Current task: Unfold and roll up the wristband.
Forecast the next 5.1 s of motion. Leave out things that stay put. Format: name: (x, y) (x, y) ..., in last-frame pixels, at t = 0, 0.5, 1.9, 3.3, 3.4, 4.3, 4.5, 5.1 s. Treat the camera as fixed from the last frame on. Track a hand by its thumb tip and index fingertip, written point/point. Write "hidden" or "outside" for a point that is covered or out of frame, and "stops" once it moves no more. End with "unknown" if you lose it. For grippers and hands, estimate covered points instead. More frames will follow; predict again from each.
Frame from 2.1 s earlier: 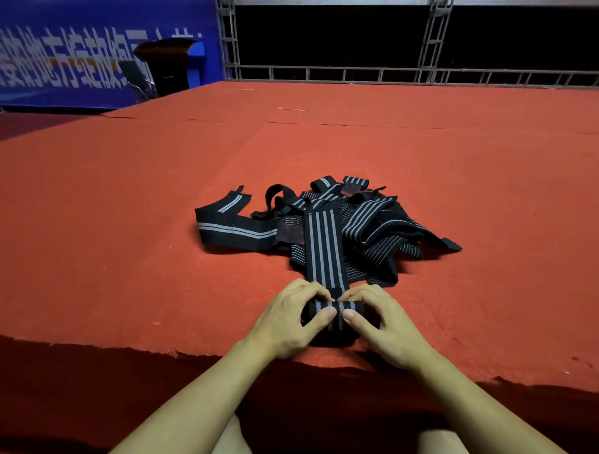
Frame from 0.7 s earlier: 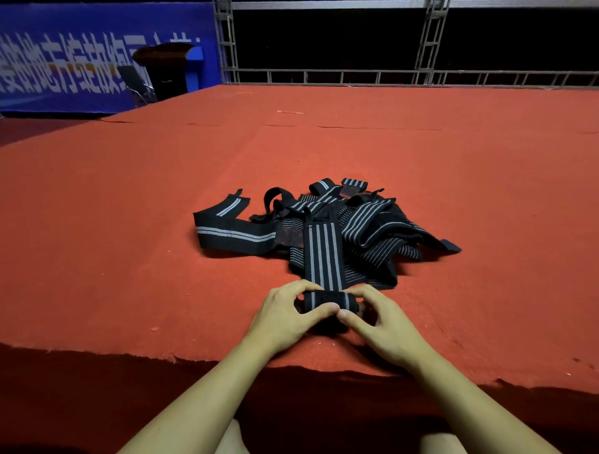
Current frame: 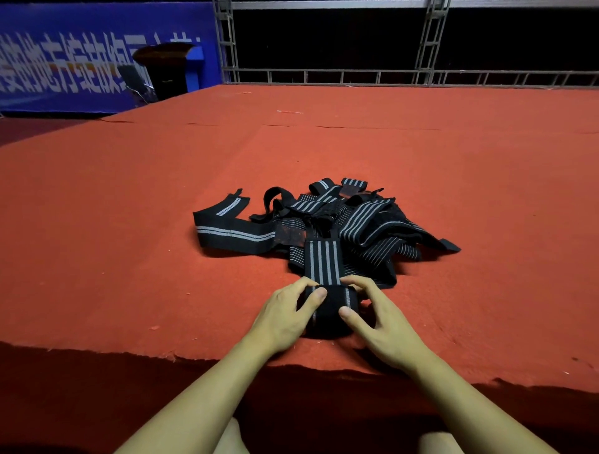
black wristband with grey stripes: (329, 301) (327, 301) (327, 316) (347, 302) (359, 304) (464, 246) (489, 241) (491, 239)
left hand: (322, 289)/(321, 296) (333, 310)/(331, 288) (324, 295)/(321, 292) (336, 283)/(331, 272) (344, 274)/(338, 268) (383, 249)/(368, 248) (373, 271)/(351, 250) (373, 268)/(347, 253)
right hand: (341, 310)/(341, 281) (339, 311)/(337, 282) (333, 327)/(340, 282) (345, 295)/(345, 287) (356, 285)/(357, 272) (421, 252)/(444, 234) (454, 244)/(481, 231) (470, 223)/(501, 217)

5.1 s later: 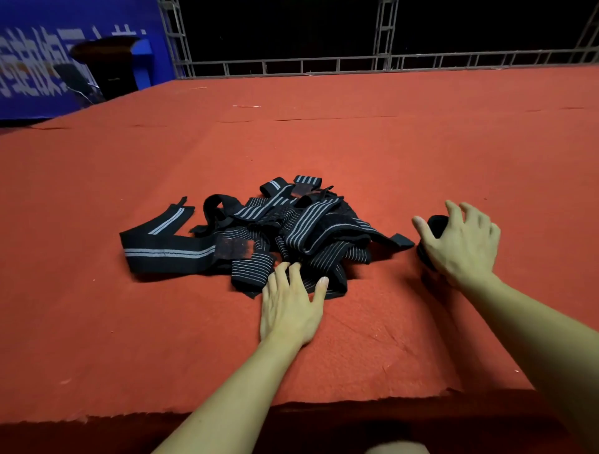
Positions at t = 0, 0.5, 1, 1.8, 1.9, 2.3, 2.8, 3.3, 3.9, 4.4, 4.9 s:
black wristband with grey stripes: (310, 223) (311, 221) (329, 166) (257, 163) (263, 175) (264, 306) (210, 325) (238, 328) (254, 335) (265, 334) (265, 334)
left hand: (321, 276)/(295, 261) (300, 269)/(286, 260) (302, 255)/(304, 248) (246, 215)/(246, 207) (223, 214)/(229, 212) (196, 262)/(191, 281) (166, 288)/(157, 311) (113, 310)/(108, 331) (203, 298)/(187, 276) (230, 286)/(202, 262) (231, 291)/(205, 263)
right hand: (418, 217)/(449, 207) (313, 238)/(314, 237) (331, 161)/(331, 144) (250, 127)/(281, 91) (268, 125)/(297, 100) (281, 207)/(288, 220) (207, 338)/(235, 329) (323, 316)/(359, 312) (303, 272)/(321, 278) (251, 250)/(254, 231) (242, 214)/(245, 221)

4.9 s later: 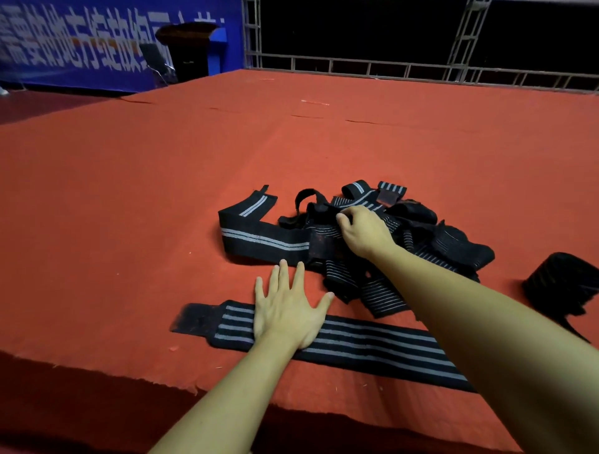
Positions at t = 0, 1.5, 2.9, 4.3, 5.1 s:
black wristband with grey stripes and velcro patch: (354, 206) (337, 236) (330, 241) (349, 186) (344, 301)
left hand: (322, 292)/(296, 258) (321, 248)/(341, 253) (331, 202)/(320, 228) (293, 129)/(287, 133) (199, 258)/(194, 264)
right hand: (341, 215)/(339, 222) (393, 223)/(390, 225) (378, 196)/(367, 199) (369, 173)/(350, 178) (481, 323)/(496, 328)

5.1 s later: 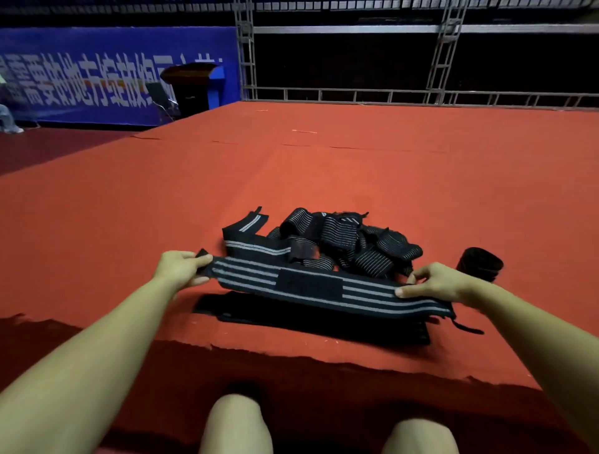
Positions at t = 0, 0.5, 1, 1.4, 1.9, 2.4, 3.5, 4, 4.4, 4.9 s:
black wristband with grey stripes: (314, 321) hidden hidden hidden hidden hidden hidden hidden (317, 316) (321, 309)
black wristband with grey stripes and velcro patch: (311, 285) (304, 315) (304, 315) (304, 313) (301, 312) (302, 311) (300, 314) (307, 261) (322, 256) (326, 265)
left hand: (211, 260)/(207, 264) (207, 295)/(201, 304) (241, 324)/(241, 290) (241, 322)/(239, 287) (240, 322)/(233, 291) (250, 317)/(253, 286) (243, 302)/(234, 287) (256, 273)/(254, 282) (313, 294)/(303, 305) (323, 311)/(326, 317)
right hand: (396, 291)/(411, 297) (385, 319)/(400, 310) (367, 345)/(369, 309) (364, 340)/(367, 305) (362, 336)/(364, 304) (355, 317)/(357, 299) (344, 322)/(366, 305) (338, 204)/(360, 210) (335, 223)/(339, 231) (331, 325)/(328, 316)

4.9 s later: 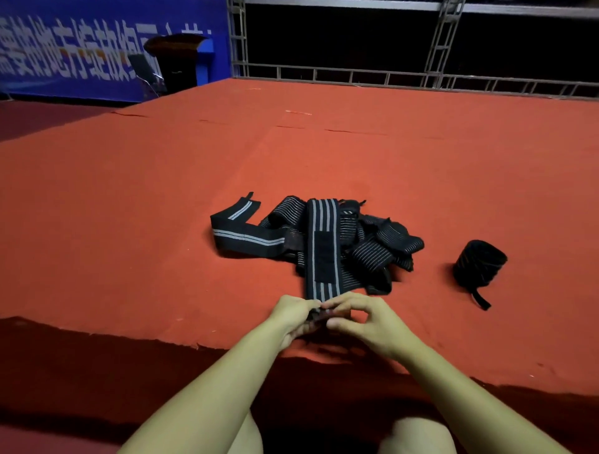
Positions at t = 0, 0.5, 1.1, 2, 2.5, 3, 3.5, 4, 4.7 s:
black wristband with grey stripes and velcro patch: (324, 259) (324, 255) (323, 264) (326, 266) (326, 275) (324, 274) (324, 275) (325, 284) (325, 285)
left hand: (319, 307)/(322, 313) (329, 318)/(328, 290) (319, 305)/(324, 299) (331, 312)/(324, 302) (324, 308)/(324, 299) (332, 323)/(323, 294) (330, 311)/(321, 294) (318, 303)/(318, 303) (324, 308)/(323, 286)
right hand: (329, 324)/(326, 315) (334, 299)/(335, 290) (333, 302)/(332, 306) (335, 311)/(330, 303) (338, 309)/(343, 307) (336, 307)/(335, 289) (336, 312)/(334, 297) (338, 308)/(344, 307) (329, 322)/(335, 295)

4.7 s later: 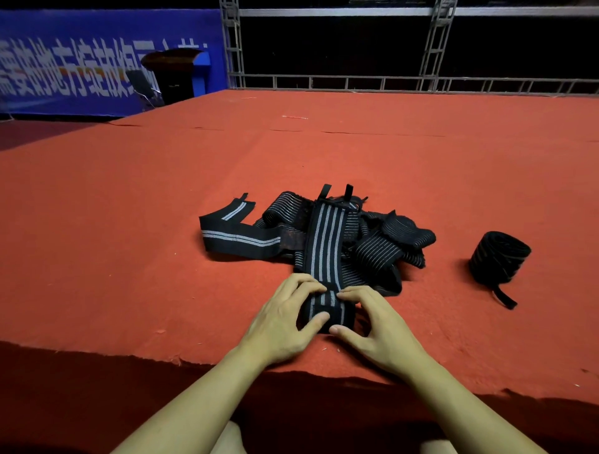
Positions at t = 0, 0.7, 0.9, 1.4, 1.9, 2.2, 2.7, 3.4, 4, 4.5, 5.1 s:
black wristband with grey stripes: (328, 311) (330, 306) (331, 309) (328, 318) (324, 308) (325, 307) (330, 307) (331, 311) (331, 305) (327, 310) (356, 293)
black wristband with grey stripes and velcro patch: (326, 286) (326, 286) (328, 292) (325, 302) (324, 299) (325, 299) (328, 301) (331, 308) (331, 303) (327, 308) (356, 291)
left hand: (326, 313)/(324, 288) (327, 311)/(323, 289) (328, 309)/(321, 298) (329, 316)/(325, 288) (332, 320)/(323, 287) (329, 312)/(321, 283) (325, 310)/(323, 290) (326, 306)/(327, 287) (332, 326)/(328, 281) (325, 306)/(320, 292) (342, 270)/(342, 262)
right hand: (332, 329)/(339, 298) (338, 316)/(341, 292) (343, 313)/(344, 303) (343, 304)/(343, 321) (343, 310)/(344, 292) (334, 330)/(337, 294) (339, 319)/(341, 297) (343, 317)/(343, 291) (339, 312)/(339, 279) (331, 333)/(334, 287) (363, 289)/(378, 259)

